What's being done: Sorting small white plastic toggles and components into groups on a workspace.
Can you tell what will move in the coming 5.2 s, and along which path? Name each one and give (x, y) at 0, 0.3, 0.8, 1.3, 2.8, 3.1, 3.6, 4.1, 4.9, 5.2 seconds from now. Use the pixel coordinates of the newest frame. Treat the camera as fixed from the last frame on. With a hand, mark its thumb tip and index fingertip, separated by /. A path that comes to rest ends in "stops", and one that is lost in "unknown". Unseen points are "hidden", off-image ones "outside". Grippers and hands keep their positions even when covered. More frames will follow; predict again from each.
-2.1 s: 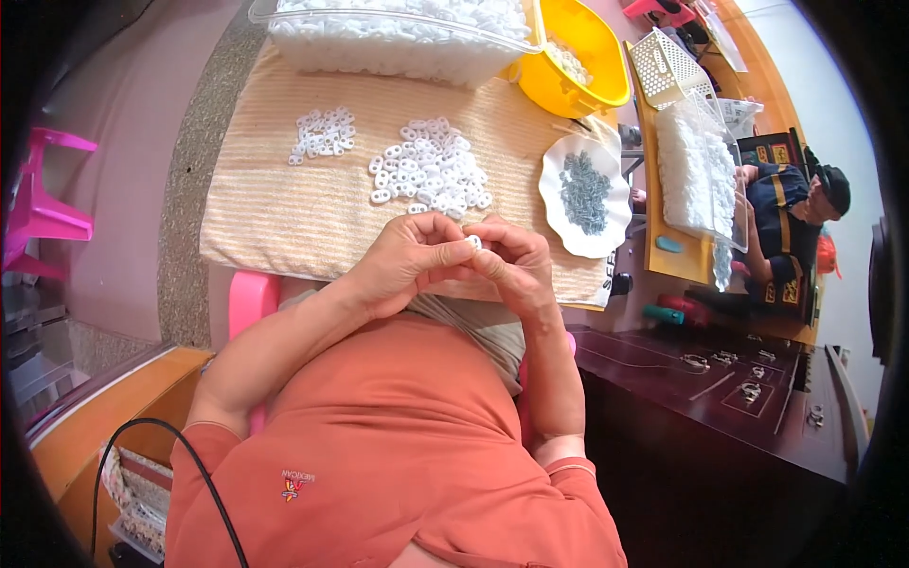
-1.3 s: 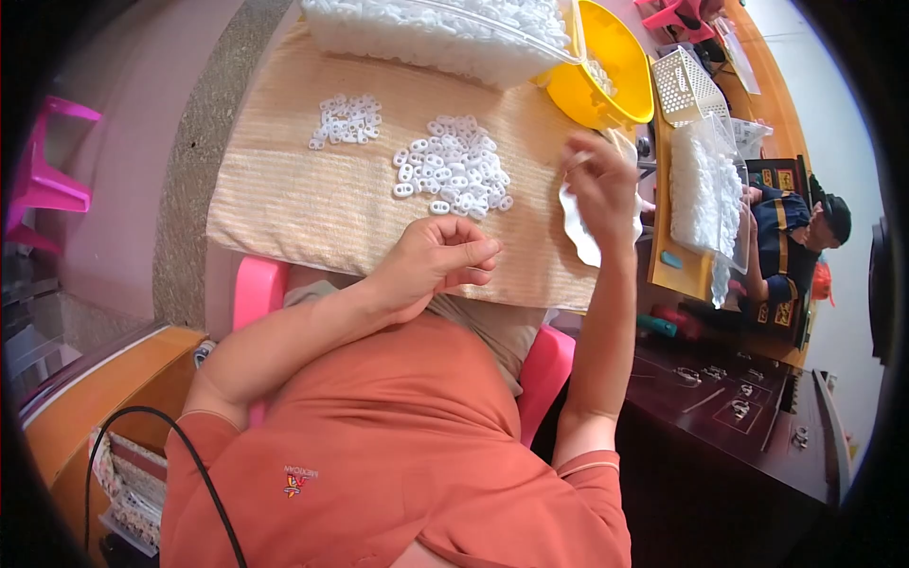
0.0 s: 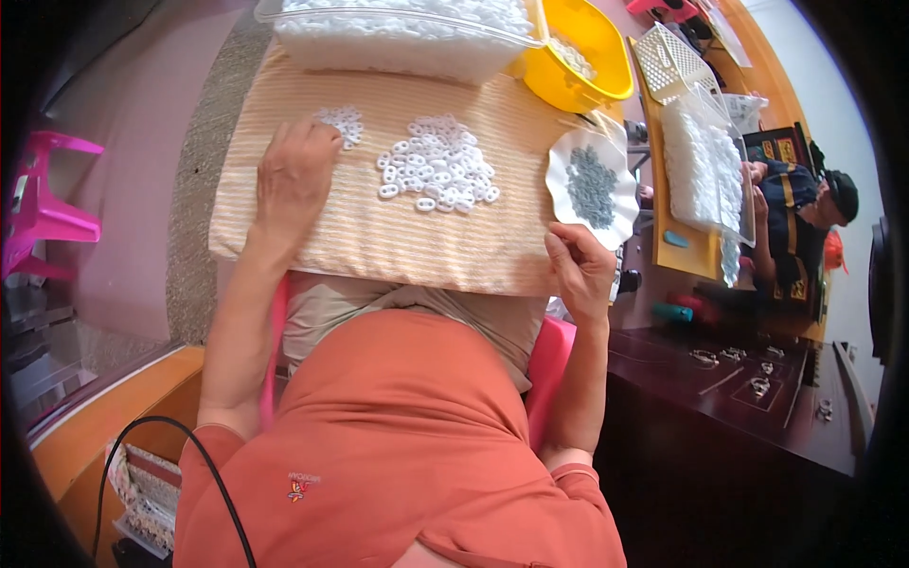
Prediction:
small white toggle insert: hidden hidden (393, 153) (416, 179) (437, 216) (439, 217) (441, 221) (453, 233) (465, 243) (464, 243)
small metal spring: hidden hidden hidden hidden hidden (573, 239) (577, 239) (577, 238) (473, 247) (471, 247)
left hand: (336, 144)/(332, 141) (337, 130)/(333, 126) (390, 167)/(390, 155) (409, 187)/(413, 174) (428, 226)/(433, 214) (429, 227)/(433, 216) (433, 230)/(437, 215) (447, 241)/(447, 232) (456, 247)/(464, 235) (456, 246)/(463, 236)
right hand: (551, 237)/(551, 229) (581, 233)/(583, 224) (586, 226)/(590, 216) (581, 222)/(584, 216) (579, 234)/(582, 225) (574, 246)/(580, 234) (578, 243)/(582, 238) (575, 243)/(577, 243) (479, 249)/(474, 247) (478, 248)/(473, 247)

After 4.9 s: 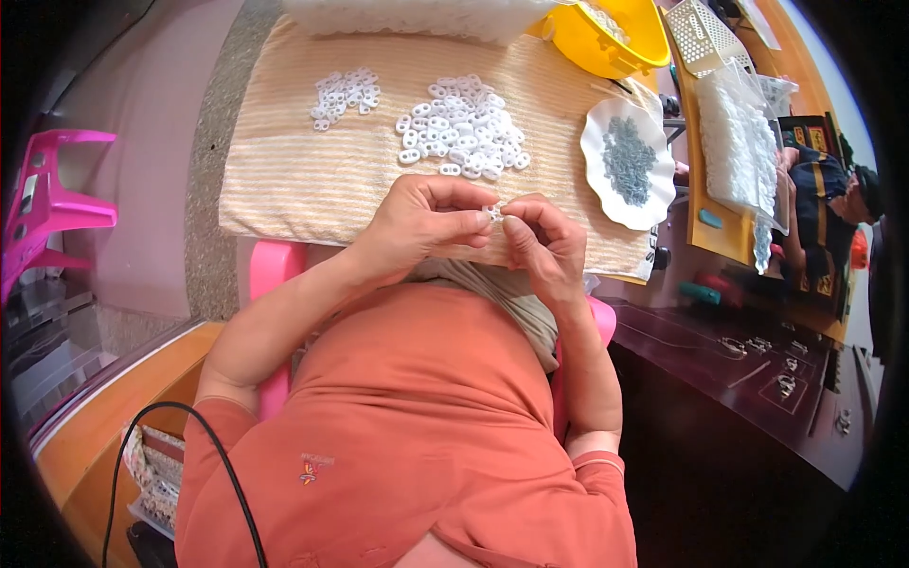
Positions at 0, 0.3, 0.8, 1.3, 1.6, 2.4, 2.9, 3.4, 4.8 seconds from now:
right hand: (508, 220)/(503, 217) (507, 218)/(501, 218) (507, 220)/(501, 219) (507, 220)/(501, 221) (508, 220)/(502, 222) (506, 222)/(500, 223) (501, 222)/(496, 226) (504, 220)/(495, 228) (547, 169)/(543, 161)

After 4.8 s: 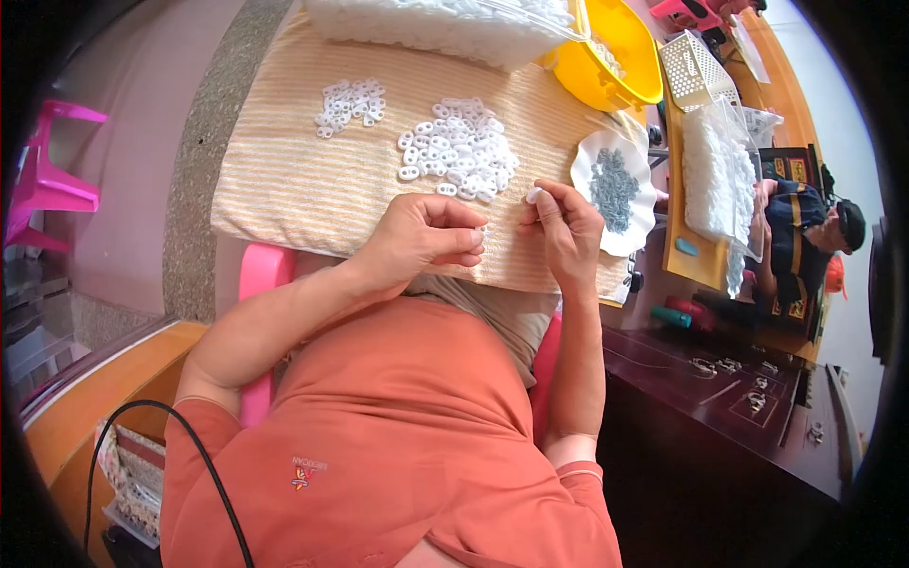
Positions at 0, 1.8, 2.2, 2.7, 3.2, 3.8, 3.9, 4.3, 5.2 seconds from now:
white two-hole toggle shell: (534, 195) (523, 212) (521, 214) (518, 216) (507, 225) (501, 228) stops
right hand: (538, 194)/(533, 187) (523, 225)/(522, 201) (526, 231)/(520, 204) (525, 223)/(524, 207) (506, 236)/(505, 214) (503, 240)/(498, 217) stops

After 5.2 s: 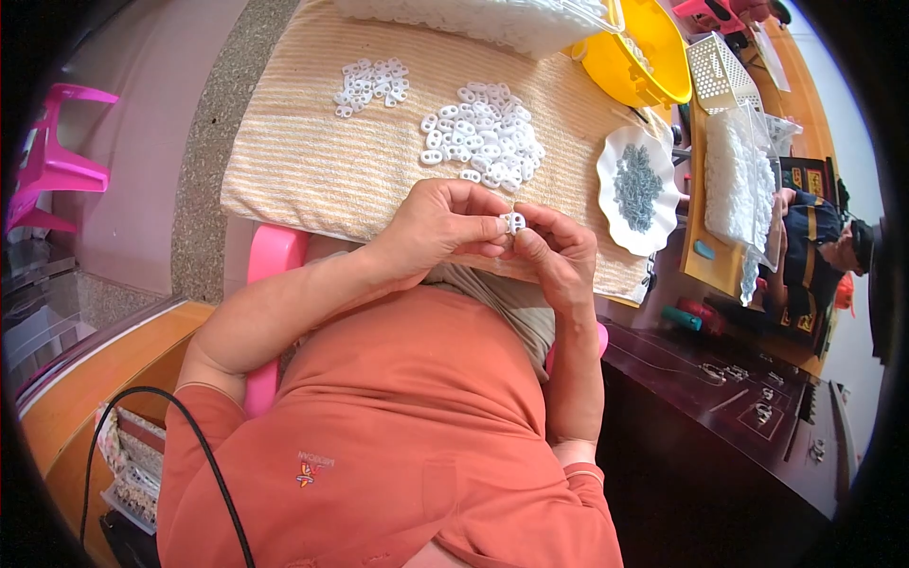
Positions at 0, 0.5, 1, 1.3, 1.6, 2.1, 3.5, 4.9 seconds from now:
left hand: (500, 223)/(506, 215) (501, 224)/(507, 215) (502, 223)/(507, 216) (505, 222)/(509, 217) (508, 226)/(511, 223) (506, 227)/(510, 226) (509, 234)/(507, 234) (503, 227)/(505, 223)
right hand: (521, 233)/(516, 208) (521, 232)/(513, 208) (524, 233)/(514, 209) (526, 234)/(514, 210) (527, 238)/(518, 213) (524, 242)/(519, 213) (514, 244)/(511, 227) (625, 108)/(629, 98)

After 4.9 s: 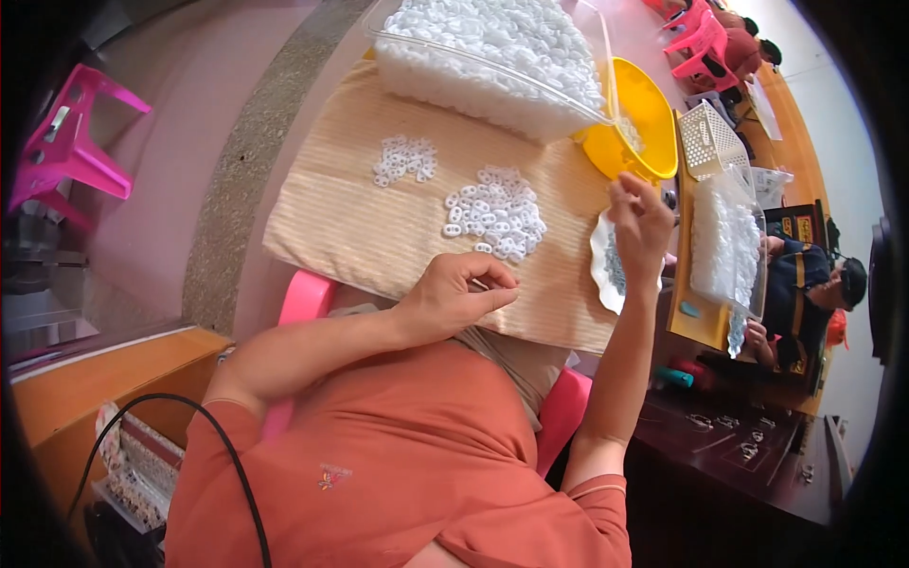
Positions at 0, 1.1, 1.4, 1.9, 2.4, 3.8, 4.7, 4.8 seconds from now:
small white toggle insert: hidden hidden hidden hidden (434, 161) (458, 198) (462, 203) (463, 204)
left hand: (509, 293)/(510, 289) (417, 183)/(416, 173) (413, 180)/(414, 180) (412, 175)/(417, 170) (427, 172)/(431, 157) (456, 205)/(454, 195) unknown
right hand: (615, 188)/(620, 179) (560, 278)/(564, 265) (560, 283)/(565, 270) (564, 286)/(567, 274) (606, 295)/(611, 285) (615, 279)/(608, 270) (595, 281)/(599, 278) (597, 281)/(600, 279)

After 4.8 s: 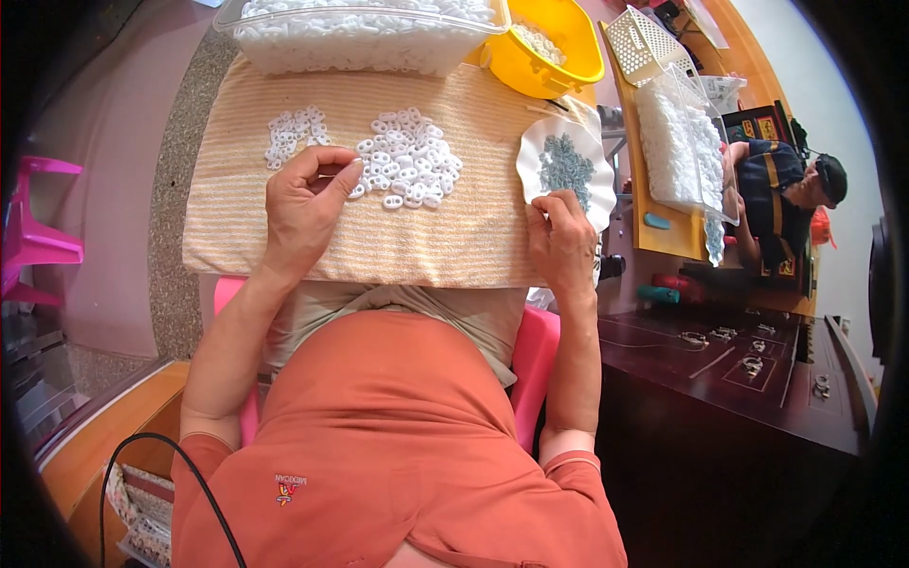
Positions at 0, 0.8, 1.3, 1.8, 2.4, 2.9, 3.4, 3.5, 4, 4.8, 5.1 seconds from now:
small white toggle insert: (358, 160) (402, 199) hidden hidden hidden hidden hidden hidden (433, 235) (429, 230) hidden
small metal spring: hidden (531, 204) (441, 242) (441, 250) (438, 245) hidden hidden hidden (439, 237) stops
left hand: (357, 168)/(356, 159) (390, 202)/(399, 192) (433, 249)/(441, 241) (433, 247)/(437, 256) (432, 240)/(437, 250) (423, 230)/(428, 239) (425, 229)/(429, 240) (422, 228)/(430, 240) (423, 228)/(435, 237) (420, 231)/(426, 223) unknown
right hand: (538, 208)/(541, 204) (529, 211)/(530, 204) (446, 251)/(447, 242) (444, 261)/(452, 252) (442, 256)/(447, 243) (495, 221)/(503, 215) (459, 247)/(463, 226) (435, 257)/(436, 234) (438, 244)/(442, 232) (445, 235)/(442, 228) (445, 236)/(443, 230)

